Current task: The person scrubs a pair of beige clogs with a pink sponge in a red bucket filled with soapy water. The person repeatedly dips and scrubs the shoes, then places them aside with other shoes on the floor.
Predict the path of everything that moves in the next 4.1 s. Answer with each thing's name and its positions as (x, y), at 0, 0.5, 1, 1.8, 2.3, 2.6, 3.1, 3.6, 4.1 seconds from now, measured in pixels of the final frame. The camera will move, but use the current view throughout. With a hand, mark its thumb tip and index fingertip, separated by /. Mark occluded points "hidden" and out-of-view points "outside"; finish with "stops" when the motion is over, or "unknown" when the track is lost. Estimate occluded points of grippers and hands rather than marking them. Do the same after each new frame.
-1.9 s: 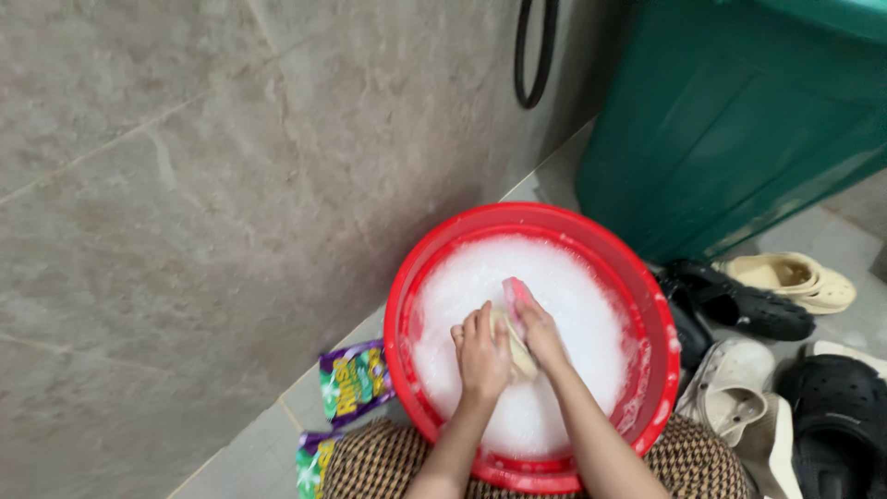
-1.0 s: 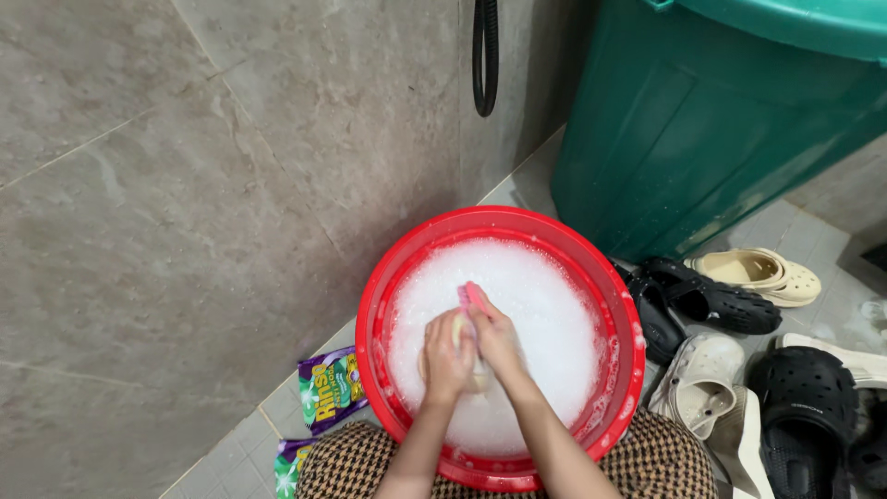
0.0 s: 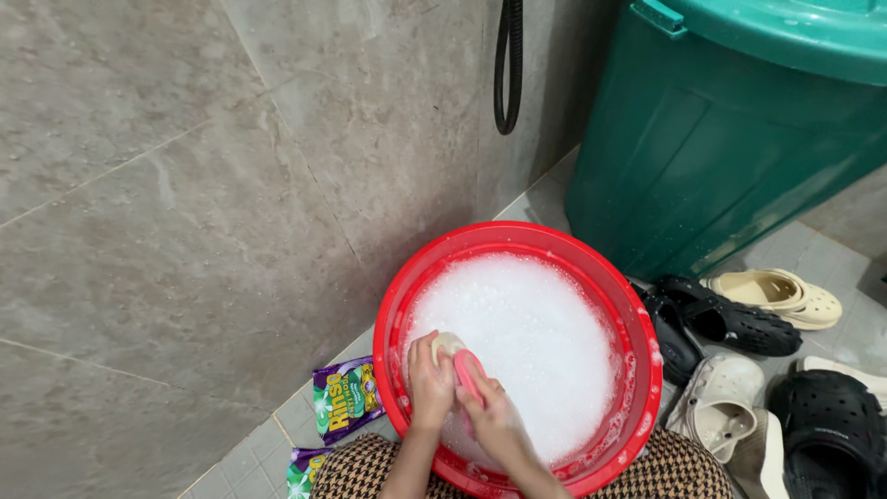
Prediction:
beige clog: (448, 363) (455, 371) (456, 377) (432, 358) (459, 375) (468, 366) (455, 342) (462, 342) (452, 351)
pink scrubbing sponge: (468, 373) (476, 369) (463, 336) (449, 350) (535, 355) (519, 350) (488, 340) (447, 361) (474, 356)
left hand: (441, 349)/(435, 333) (452, 357)/(443, 340) (450, 357)/(444, 342) (429, 346)/(420, 324) (456, 381)/(436, 324) (445, 387)/(444, 338) (446, 367)/(429, 329) (452, 378)/(431, 331) (444, 378)/(423, 335)
right hand: (469, 384)/(466, 365) (475, 369)/(476, 349) (466, 346)/(463, 326) (445, 361)/(442, 361) (531, 365)/(532, 365) (526, 345)/(530, 340) (477, 359)/(474, 325) (448, 343)/(447, 334) (477, 369)/(470, 349)

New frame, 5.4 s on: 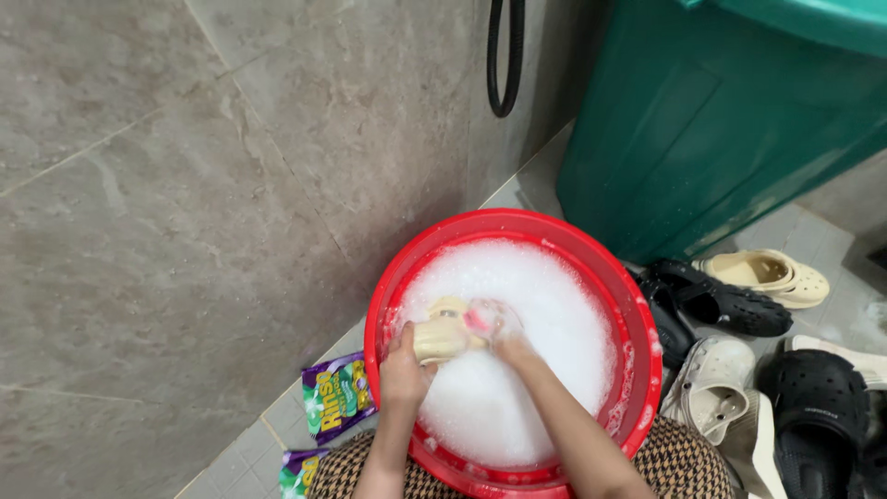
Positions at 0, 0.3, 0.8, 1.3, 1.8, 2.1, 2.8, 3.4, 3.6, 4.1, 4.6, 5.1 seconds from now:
beige clog: (443, 333) (451, 325) (447, 336) (444, 343) (446, 339) (470, 352) (464, 349) (447, 354) (448, 345) (451, 353) (447, 362) (462, 344)
pink scrubbing sponge: (478, 320) (434, 343) (485, 323) (449, 347) (453, 354) (542, 343) (501, 338) (459, 333) (467, 324) (491, 329) (460, 340) (418, 374)
left hand: (433, 367)/(408, 324) (427, 364)/(408, 320) (431, 372)/(412, 330) (434, 383)/(412, 336) (431, 370)/(412, 331) (420, 383)/(452, 340) (445, 382)/(428, 328) (435, 377)/(418, 329) (430, 374)/(414, 328) (428, 379)/(414, 330) (427, 386)/(414, 336) (433, 380)/(431, 344)
right hand: (475, 319)/(473, 305) (461, 334)/(456, 316) (480, 322)/(475, 314) (464, 349)/(465, 321) (475, 353)/(468, 330) (531, 321)/(533, 315) (530, 318)/(534, 311) (458, 348)/(459, 332) (462, 337)/(465, 325) (475, 335)/(470, 328) (453, 345)/(449, 328) (425, 368)/(418, 345)

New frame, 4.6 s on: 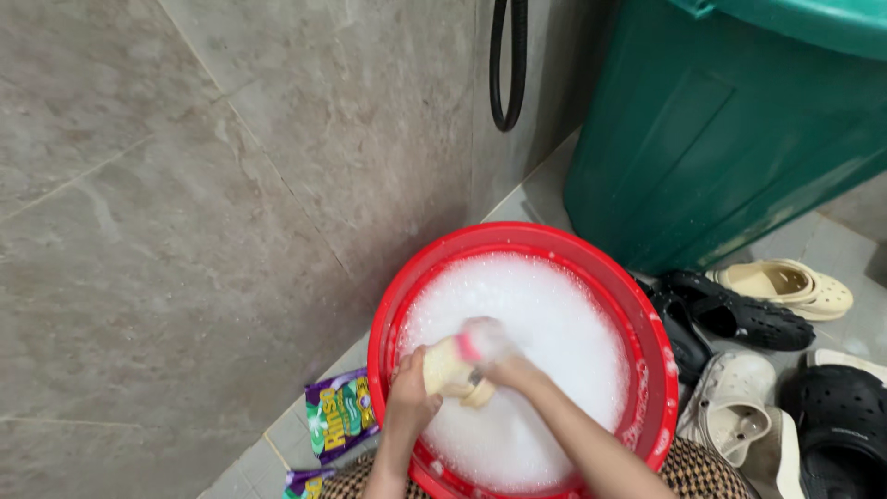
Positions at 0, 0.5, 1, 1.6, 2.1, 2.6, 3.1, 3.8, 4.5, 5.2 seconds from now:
beige clog: (456, 370) (471, 353) (465, 372) (447, 365) (464, 381) (456, 386) (450, 386) (462, 359) (464, 348) (490, 334)
pink scrubbing sponge: (468, 347) (426, 384) (475, 337) (455, 382) (482, 342) (471, 362) (475, 375) (548, 336) (493, 314) (510, 306)
left hand: (436, 396)/(421, 345) (441, 390)/(439, 354) (445, 404)/(428, 359) (447, 402)/(433, 348) (451, 417)/(448, 360) (441, 419)/(445, 364) (441, 418)/(451, 364) (455, 397)/(424, 338) (450, 392)/(428, 339) (465, 403)/(436, 343)
right hand: (462, 352)/(457, 335) (433, 378)/(425, 354) (467, 352)/(460, 326) (459, 370)/(455, 349) (477, 350)/(464, 328) (468, 366)/(457, 355) (466, 365)/(453, 356) (537, 336)/(541, 337) (484, 324)/(479, 306) (554, 287)/(533, 294)

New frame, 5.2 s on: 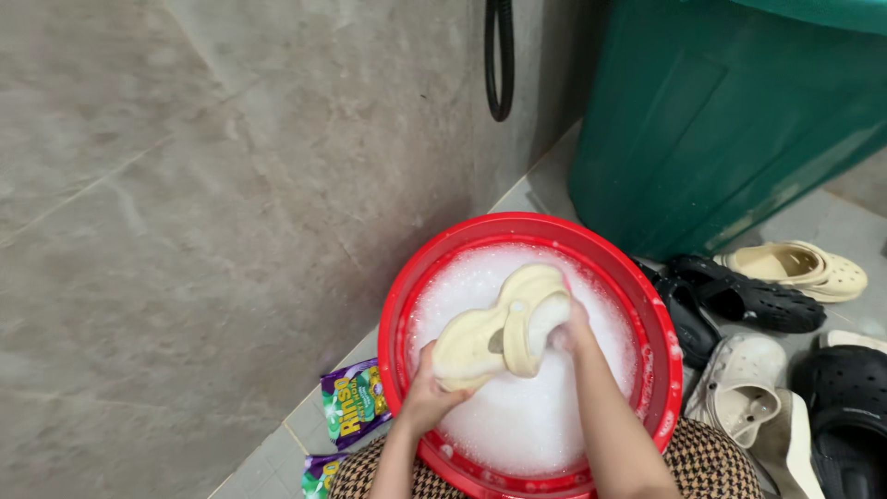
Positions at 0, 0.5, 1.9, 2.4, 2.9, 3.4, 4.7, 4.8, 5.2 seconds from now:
beige clog: (499, 330) (502, 371) (453, 359) (456, 378) (448, 374) (472, 384) (460, 365) (472, 369) (471, 373)
pink scrubbing sponge: (518, 303) (532, 296) (486, 365) (460, 323) (455, 374) (494, 355) (467, 371) (510, 361) (516, 364)
left hand: (474, 392)/(447, 337) (507, 398)/(473, 334) (418, 345)/(436, 333) (440, 350)/(439, 344) (435, 350)/(436, 343) (449, 359)/(450, 353) (458, 400)/(452, 349) (459, 397)/(450, 349) (456, 404)/(449, 355)
right hand: (562, 286)/(542, 294) (522, 301)/(526, 281) (476, 371)/(480, 344) (454, 321)/(453, 344) (445, 365)/(455, 343) (481, 330)/(485, 324) (472, 388)/(465, 350) (497, 383)/(500, 352) (509, 374)/(516, 364)

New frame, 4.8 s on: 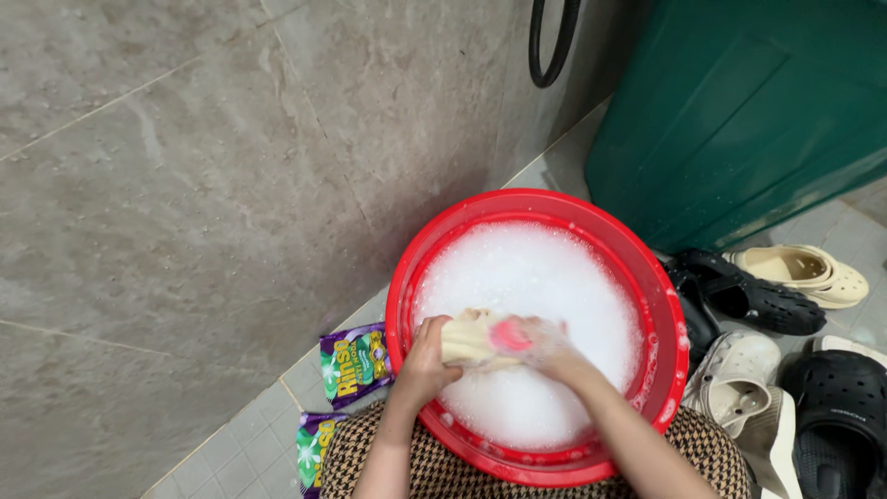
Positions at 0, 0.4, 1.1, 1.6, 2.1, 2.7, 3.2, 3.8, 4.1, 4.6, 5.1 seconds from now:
beige clog: (471, 341) (469, 346) (486, 326) (480, 331) (480, 336) (470, 324) (469, 323) (467, 332) (474, 328) (460, 330) (465, 339)
pink scrubbing sponge: (509, 335) (511, 339) (583, 297) (530, 300) (536, 319) (512, 333) (501, 315) (498, 317) (497, 303) (481, 309) (487, 353)
left hand: (456, 369)/(450, 320) (452, 374)/(448, 326) (464, 363)/(484, 345) (470, 391)/(487, 368) (446, 320)/(448, 315) (481, 317)/(450, 294) (476, 309)/(459, 289) (465, 315)/(448, 298) (470, 312)/(454, 298) (463, 317)/(448, 302) (460, 328)/(445, 313)
right hand: (494, 357)/(499, 326) (503, 349)/(511, 339) (566, 309)/(566, 311) (508, 307)/(520, 286) (518, 323)/(519, 319) (502, 350)/(506, 328) (498, 338)/(492, 304) (495, 331)/(494, 294) (492, 305)/(494, 292) (487, 334)/(484, 342) (489, 358)/(487, 344)

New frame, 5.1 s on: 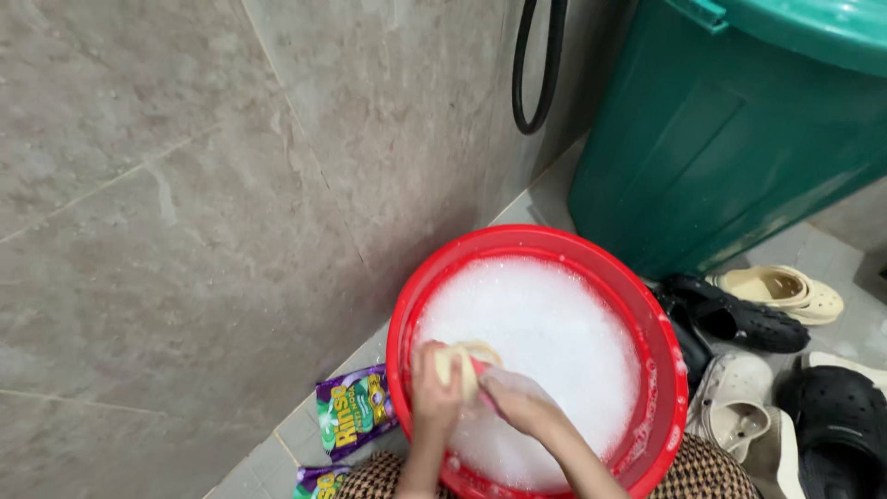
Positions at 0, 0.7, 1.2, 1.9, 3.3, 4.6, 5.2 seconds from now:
beige clog: (462, 367) (479, 353) (437, 333) (466, 318) (487, 336) (475, 366) (478, 365)
pink scrubbing sponge: (484, 380) (507, 391) (504, 387) (508, 386) (469, 356) (514, 325) (509, 299)
left hand: (456, 357)/(440, 342) (490, 374)/(455, 334) (456, 372)/(412, 323) (468, 354)/(420, 311) (468, 374)/(436, 339) (487, 376)/(449, 327) (478, 381)/(448, 332)
right hand: (486, 385)/(483, 371) (505, 389)/(501, 376) (527, 397)/(519, 389) (513, 400)/(503, 366) (477, 346)/(484, 311) (516, 344)/(508, 305) (508, 313)/(505, 290)

